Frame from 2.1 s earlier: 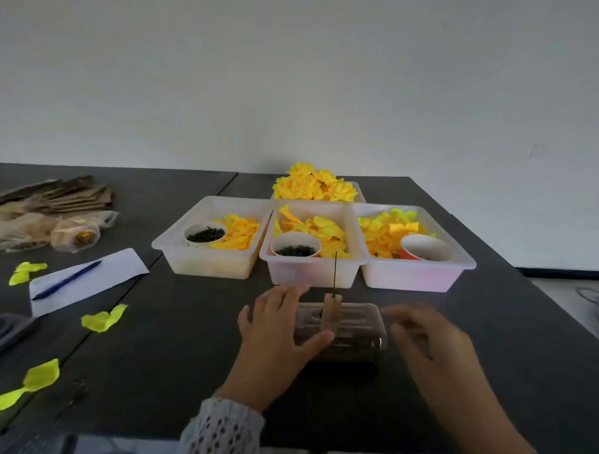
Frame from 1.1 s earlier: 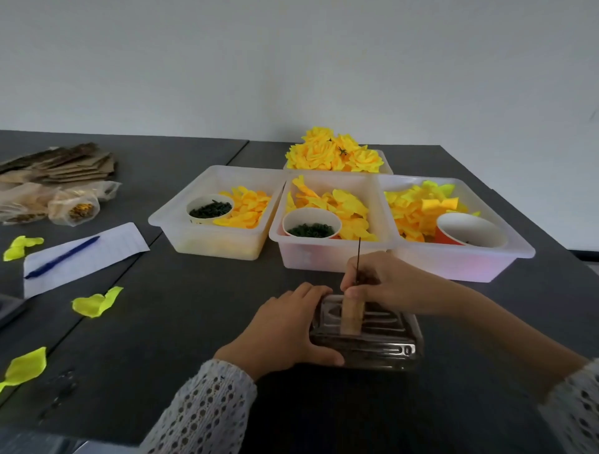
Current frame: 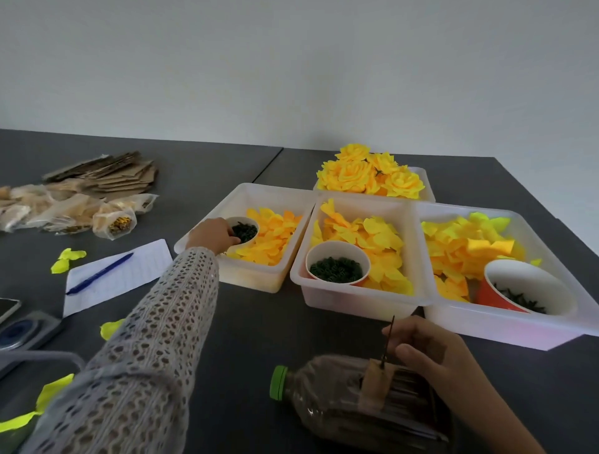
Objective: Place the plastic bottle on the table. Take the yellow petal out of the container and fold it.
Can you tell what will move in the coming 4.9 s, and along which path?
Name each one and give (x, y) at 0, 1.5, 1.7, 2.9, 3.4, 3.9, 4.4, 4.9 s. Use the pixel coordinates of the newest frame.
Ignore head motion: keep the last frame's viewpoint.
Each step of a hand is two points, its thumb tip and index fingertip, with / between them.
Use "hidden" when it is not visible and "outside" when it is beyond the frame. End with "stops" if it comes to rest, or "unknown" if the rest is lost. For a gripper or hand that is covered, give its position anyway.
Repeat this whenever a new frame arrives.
clear plastic bottle with green cap and wooden needle block: (365, 403) hidden hidden hidden hidden (530, 416) stops
orange-yellow four-lobed fabric petal: hidden hidden hidden hidden hidden hidden (325, 367) (342, 346)

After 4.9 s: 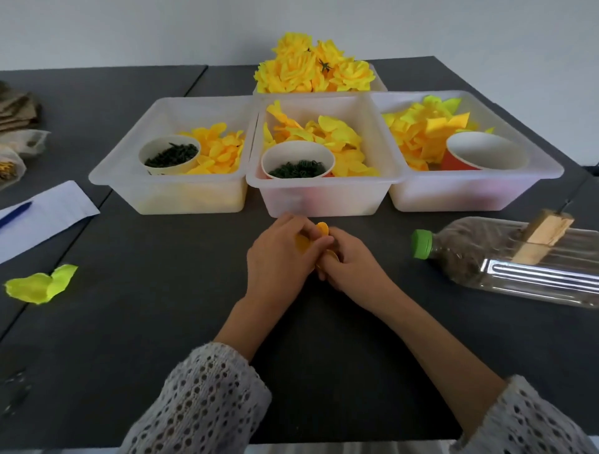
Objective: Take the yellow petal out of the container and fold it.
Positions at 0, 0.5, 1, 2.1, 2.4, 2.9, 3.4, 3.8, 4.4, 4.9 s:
orange-yellow four-lobed fabric petal: (318, 240) (314, 252) (308, 243) (324, 242) (321, 255) (321, 257) stops
left hand: (331, 237)/(321, 237) (319, 237)/(318, 233) (307, 227)/(310, 222) (328, 233)/(320, 240) (326, 235)/(324, 237) (321, 237)/(324, 241) (324, 240)/(324, 241) (327, 240)/(325, 241) stops
right hand: (317, 248)/(309, 248) (317, 250)/(310, 252) (309, 258)/(311, 238) (322, 243)/(309, 246) (326, 244)/(312, 249) (328, 248)/(317, 260) stops

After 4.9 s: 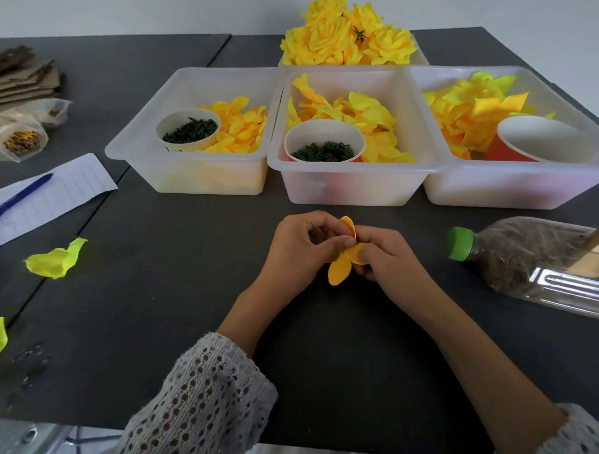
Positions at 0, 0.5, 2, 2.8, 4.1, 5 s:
orange-yellow four-lobed fabric petal: (346, 254) (346, 253) (345, 251) (346, 251) (361, 246) (350, 226)
light yellow four-lobed fabric petal: hidden hidden hidden hidden (342, 231) (311, 219)
left hand: (353, 238)/(350, 237) (351, 237)/(350, 234) (352, 236)/(351, 233) (352, 236)/(351, 233) (358, 233)/(346, 242) (306, 206)/(307, 219)
right hand: (353, 244)/(340, 256) (352, 243)/(339, 255) (352, 246)/(341, 257) (353, 245)/(339, 256) (349, 235)/(352, 246) (374, 222)/(369, 236)

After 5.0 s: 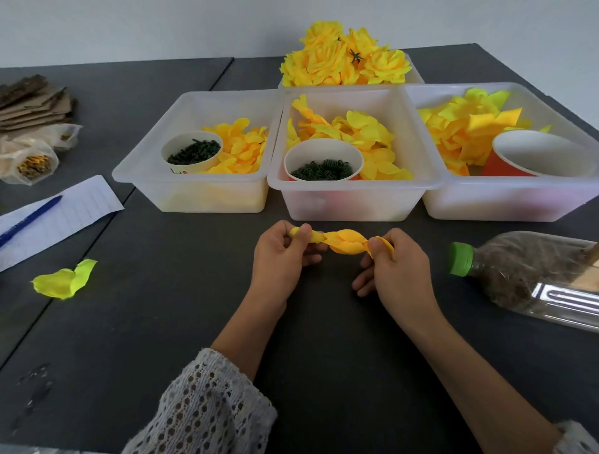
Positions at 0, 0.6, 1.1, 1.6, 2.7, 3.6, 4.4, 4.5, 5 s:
orange-yellow four-lobed fabric petal: (350, 242) (354, 252) (360, 254) (357, 254) (365, 247) (362, 242) (354, 254) (354, 256) (355, 248)
light yellow four-lobed fabric petal: (311, 236) (330, 242) (334, 243) (328, 241) (287, 223) hidden hidden hidden hidden
left hand: (306, 223)/(308, 237) (342, 242)/(333, 244) (347, 249)/(351, 243) (337, 247)/(342, 228) (293, 216)/(288, 196) (370, 241)/(358, 233) (358, 235)/(355, 234) (356, 235)/(355, 233) (350, 232)/(343, 242)
right hand: (374, 238)/(369, 252) (352, 249)/(349, 247) (354, 243)/(359, 241) (361, 231)/(360, 257) (354, 247)/(366, 261) (358, 242)/(345, 236) (350, 251)/(338, 253) (352, 253)/(339, 255) (359, 239)/(359, 248)

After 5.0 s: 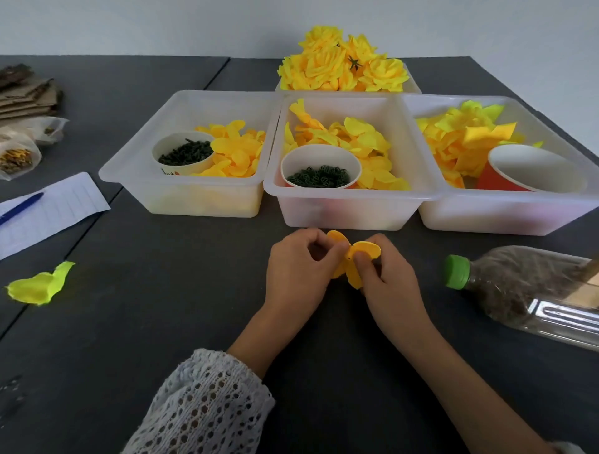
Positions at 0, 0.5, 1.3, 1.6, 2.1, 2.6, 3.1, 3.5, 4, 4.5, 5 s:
orange-yellow four-lobed fabric petal: (351, 257) (354, 258) (343, 270) (342, 273) (364, 260) (358, 261) (368, 250) (355, 251) (358, 258) stops
light yellow four-lobed fabric petal: hidden hidden hidden hidden (346, 250) (345, 247) (334, 242) (333, 244) (332, 248) (334, 248) (324, 247)
left hand: (346, 241)/(339, 251) (363, 256)/(364, 250) (346, 246)/(346, 245) (345, 252)/(345, 252) (348, 251)/(346, 250) (357, 249)/(344, 252) (342, 239)/(340, 252) (345, 238)/(342, 255) (340, 243)/(332, 259) (333, 244)/(330, 257) (318, 236)/(330, 245)
right hand: (355, 249)/(355, 258) (353, 255)/(346, 259) (347, 263)/(335, 253) (342, 263)/(335, 254) (376, 245)/(364, 265) (353, 252)/(362, 266) (384, 249)/(375, 257) (367, 244)/(360, 254) (363, 256)/(361, 264) (352, 252)/(358, 253) (369, 259)/(369, 257)

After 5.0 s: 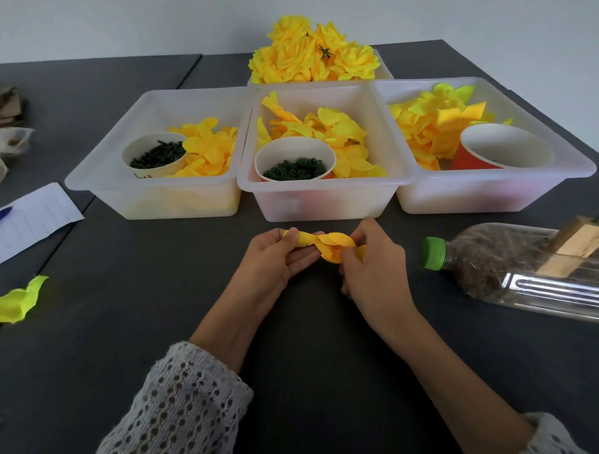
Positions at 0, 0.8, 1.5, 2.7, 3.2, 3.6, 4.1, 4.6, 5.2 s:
orange-yellow four-lobed fabric petal: (337, 248) (347, 242) (329, 259) (354, 323) (344, 365) (361, 327) (360, 334) (363, 336) (364, 339)
light yellow four-lobed fabric petal: (303, 239) (306, 231) (314, 263) (299, 321) (327, 318) (323, 341) (325, 351) (332, 357) (330, 362)
left hand: (296, 228)/(309, 236) (285, 226)/(300, 230) (324, 268)/(293, 237) (293, 303)/(298, 296) (320, 320)/(334, 294) (327, 347)/(314, 311) (333, 358)/(305, 301) (346, 371)/(322, 313) (348, 384)/(325, 316)
right hand: (349, 247)/(348, 246) (358, 233)/(355, 244) (323, 257)/(337, 258) (344, 302)/(356, 290) (326, 316)/(319, 328) (331, 361)/(318, 370) (339, 388)/(336, 401) (345, 394)/(352, 416) (346, 398)/(359, 422)

